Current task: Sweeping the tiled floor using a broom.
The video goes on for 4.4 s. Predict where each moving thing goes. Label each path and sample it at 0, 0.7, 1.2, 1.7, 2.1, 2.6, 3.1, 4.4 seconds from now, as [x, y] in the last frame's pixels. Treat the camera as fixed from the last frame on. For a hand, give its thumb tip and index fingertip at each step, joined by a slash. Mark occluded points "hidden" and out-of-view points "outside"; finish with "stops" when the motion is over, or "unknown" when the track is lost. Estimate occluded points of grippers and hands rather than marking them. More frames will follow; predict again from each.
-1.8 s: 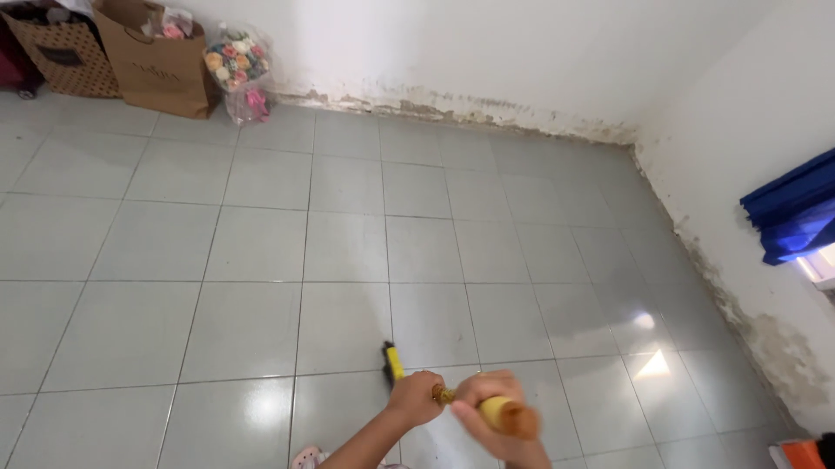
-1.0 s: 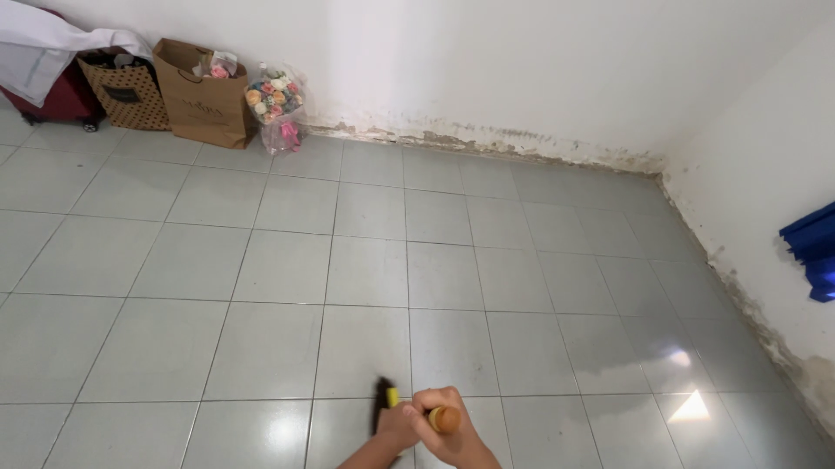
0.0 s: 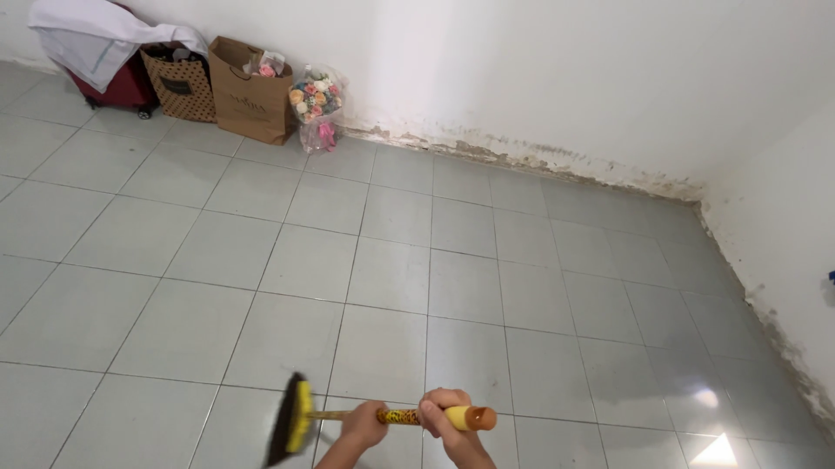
yellow broom with patterned handle: [389, 416] [444, 409] [412, 409] [499, 412] [475, 357] [384, 344] [447, 329] [474, 310]
left hand: [383, 418]/[387, 414] [467, 424]/[466, 422] [401, 416]/[402, 406] [487, 422]/[493, 417] [470, 379]/[470, 375] [381, 365]/[388, 360] [458, 355]/[457, 354] [482, 335]/[483, 322]
right hand: [426, 403]/[438, 420] [430, 419]/[442, 426] [490, 395]/[497, 414] [519, 405]/[542, 421] [508, 340]/[527, 361] [414, 326]/[428, 340] [436, 306]/[451, 317] [461, 279]/[474, 289]

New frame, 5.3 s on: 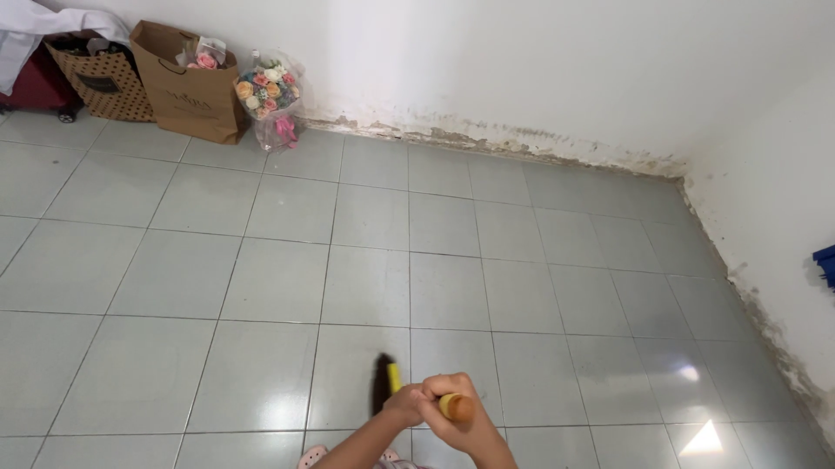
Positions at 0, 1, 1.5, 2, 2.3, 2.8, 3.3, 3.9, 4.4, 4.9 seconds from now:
yellow broom with patterned handle: [420, 399] [419, 382] [482, 369] [374, 327] [389, 334] [422, 313] [378, 305] [428, 315] [429, 286] [385, 306]
left hand: [440, 404]/[434, 405] [410, 389]/[414, 387] [488, 374]/[485, 373] [374, 332]/[372, 331] [387, 347]/[391, 349] [444, 335]/[437, 338] [389, 320]/[378, 329] [446, 333]/[441, 335] [426, 306]/[423, 301] [387, 322]/[378, 309]
right hand: [416, 396]/[439, 412] [450, 357]/[468, 379] [492, 356]/[510, 373] [432, 313]/[442, 330] [406, 318]/[427, 330] [399, 298]/[413, 304] [456, 282]/[451, 299] [423, 296]/[432, 305] [465, 251]/[475, 270] [407, 275]/[417, 292]

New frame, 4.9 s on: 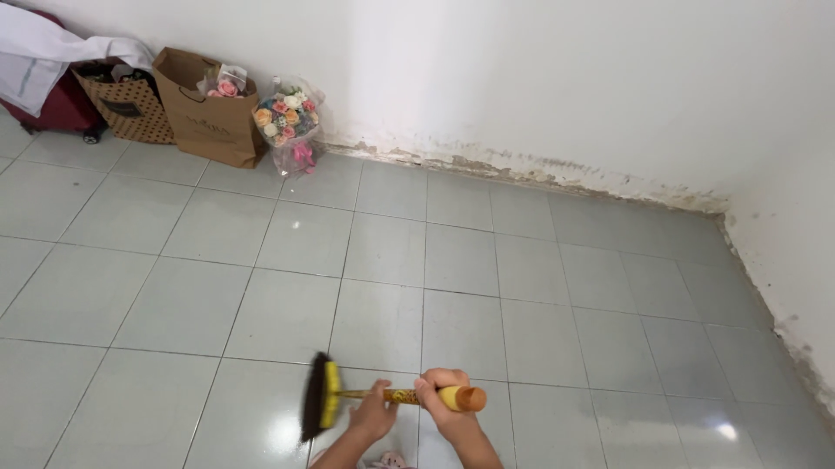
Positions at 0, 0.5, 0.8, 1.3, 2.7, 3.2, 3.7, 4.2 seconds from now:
yellow broom with patterned handle: [395, 395] [430, 391] [446, 390] [415, 396] [378, 323] [419, 321] [420, 295] [426, 309]
left hand: [397, 400]/[388, 381] [449, 399]/[446, 403] [453, 399]/[445, 385] [405, 403]/[404, 395] [371, 340]/[376, 337] [439, 344]/[438, 344] [423, 314]/[417, 316] [425, 328]/[424, 329]
right hand: [420, 378]/[431, 401] [400, 402]/[423, 416] [458, 387]/[470, 405] [467, 382]/[481, 404] [421, 305]/[432, 321] [394, 306]/[409, 315] [471, 267]/[480, 281] [436, 292]/[450, 299]

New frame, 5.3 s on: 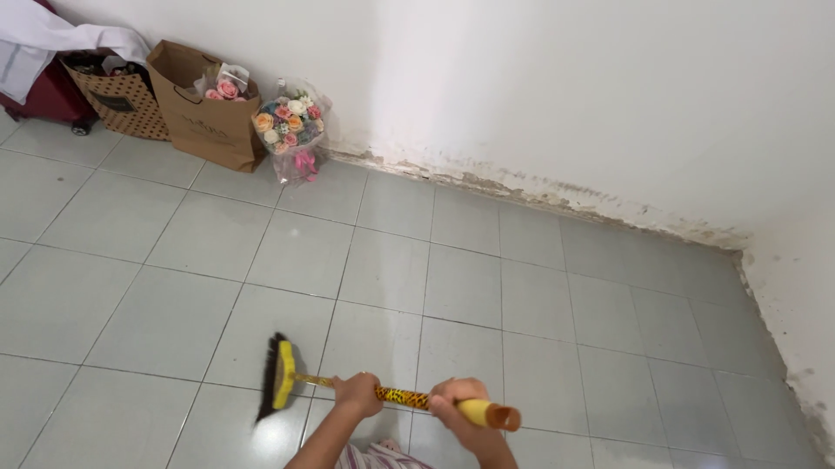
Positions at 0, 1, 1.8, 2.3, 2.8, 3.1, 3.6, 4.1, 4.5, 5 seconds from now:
yellow broom with patterned handle: [386, 393] [444, 387] [455, 389] [470, 348] [411, 335] [435, 321] [450, 290] [402, 308] [445, 314] [459, 290]
left hand: [379, 400]/[380, 397] [435, 395]/[433, 394] [475, 393]/[472, 399] [461, 358]/[461, 350] [404, 347]/[408, 343] [443, 346]/[445, 339] [450, 315]/[446, 311] [394, 328]/[397, 325] [455, 345]/[453, 342] [450, 307]/[445, 308]
right hand: [436, 396]/[453, 414] [487, 392]/[510, 411] [445, 391]/[465, 405] [548, 347]/[563, 371] [434, 328]/[448, 340] [428, 310]/[451, 319] [473, 265]/[487, 278] [431, 293]/[441, 305] [425, 305]/[450, 311] [505, 265]/[518, 281]

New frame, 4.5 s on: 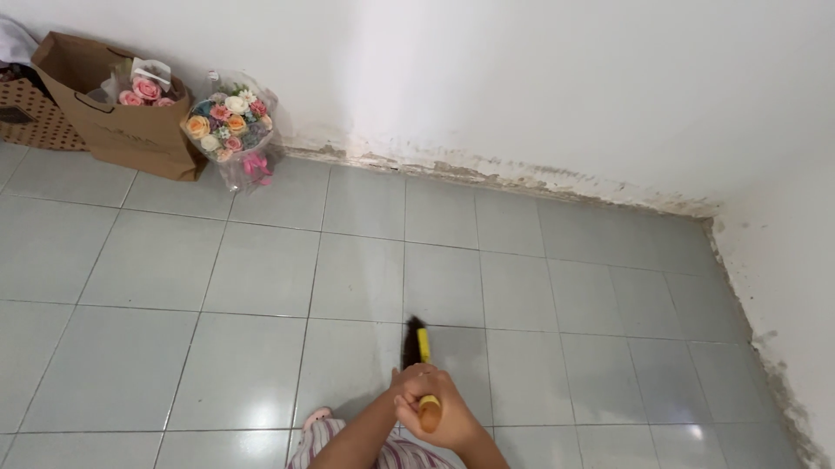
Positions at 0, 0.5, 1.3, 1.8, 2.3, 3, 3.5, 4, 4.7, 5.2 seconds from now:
yellow broom with patterned handle: [424, 377] [438, 355] [415, 369] [412, 353] [427, 364] [423, 333] [464, 328] [463, 273] [406, 251] [431, 239]
left hand: [438, 392]/[435, 386] [429, 359]/[425, 359] [433, 369]/[423, 366] [407, 359]/[404, 358] [423, 373]/[423, 371] [412, 340]/[410, 339] [455, 341]/[453, 340] [457, 289]/[454, 294] [402, 277]/[402, 278] [445, 268]/[440, 267]
right hand: [400, 403]/[430, 410] [491, 348]/[507, 367] [400, 367]/[422, 378] [457, 342]/[479, 361] [436, 363]/[454, 377] [482, 313]/[500, 331] [484, 322]/[504, 333] [488, 255]/[506, 266] [425, 225]/[437, 234] [425, 216]/[441, 223]

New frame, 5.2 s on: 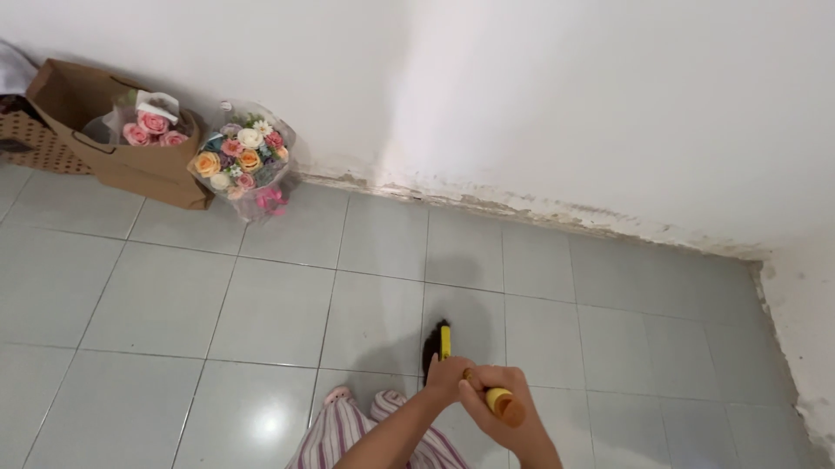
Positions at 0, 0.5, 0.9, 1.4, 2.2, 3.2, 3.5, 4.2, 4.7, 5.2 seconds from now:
yellow broom with patterned handle: [467, 374] [423, 336] [447, 350] [490, 339] [468, 365] [444, 374] [477, 373] [449, 331] [495, 311] [453, 213]
left hand: [478, 385]/[472, 382] [411, 340]/[409, 338] [441, 354]/[438, 350] [481, 344]/[478, 345] [472, 359]/[471, 366] [439, 377]/[437, 372] [479, 383]/[478, 373] [433, 335]/[434, 328] [500, 326]/[493, 334] [443, 237]/[437, 239]
right hand: [467, 386]/[489, 403] [484, 346]/[497, 365] [467, 362]/[491, 376] [514, 344]/[533, 365] [469, 384]/[501, 395] [470, 405]/[505, 410] [481, 406]/[519, 412] [511, 333]/[531, 355] [502, 311]/[528, 322] [519, 190]/[534, 208]

